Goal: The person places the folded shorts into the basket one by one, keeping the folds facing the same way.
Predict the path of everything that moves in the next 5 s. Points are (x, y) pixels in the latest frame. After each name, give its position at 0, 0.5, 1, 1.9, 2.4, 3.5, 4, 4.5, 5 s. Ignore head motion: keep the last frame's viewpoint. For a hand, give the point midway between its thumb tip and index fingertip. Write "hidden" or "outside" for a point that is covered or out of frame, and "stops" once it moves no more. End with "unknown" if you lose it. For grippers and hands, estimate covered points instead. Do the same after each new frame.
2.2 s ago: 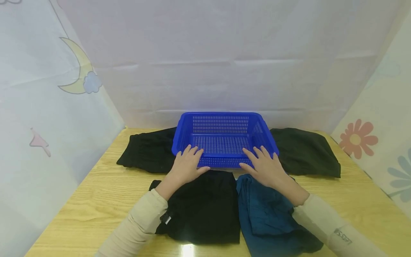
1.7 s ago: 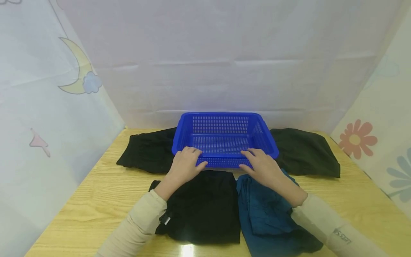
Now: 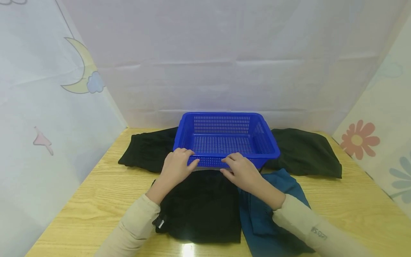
left hand: (200, 158) (197, 156) (192, 155) (182, 151) (175, 150) (168, 150) (166, 149) (164, 149) (160, 151)
right hand: (226, 167) (219, 169) (215, 171) (209, 174) (204, 177) (194, 175) (190, 172) (187, 173) (180, 174)

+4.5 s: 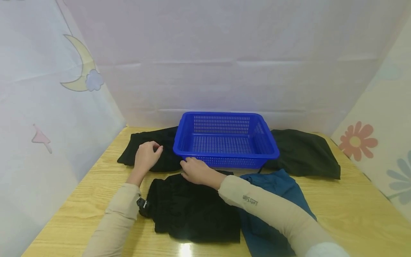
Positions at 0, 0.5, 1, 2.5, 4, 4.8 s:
left hand: (164, 148) (160, 150) (155, 150) (136, 158) (133, 160) (133, 156)
right hand: (187, 172) (180, 173) (173, 171) (171, 171) (171, 162) (175, 160)

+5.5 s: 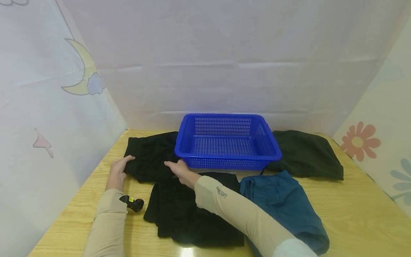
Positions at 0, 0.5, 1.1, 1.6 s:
left hand: (132, 159) (135, 156) (134, 148) (137, 148)

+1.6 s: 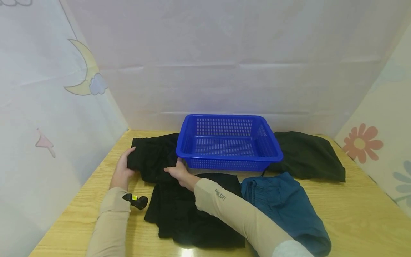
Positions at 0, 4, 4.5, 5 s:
folded black shorts: (155, 157) (139, 133) (144, 131) (151, 129)
right hand: (177, 161) (163, 137) (167, 134) (175, 133)

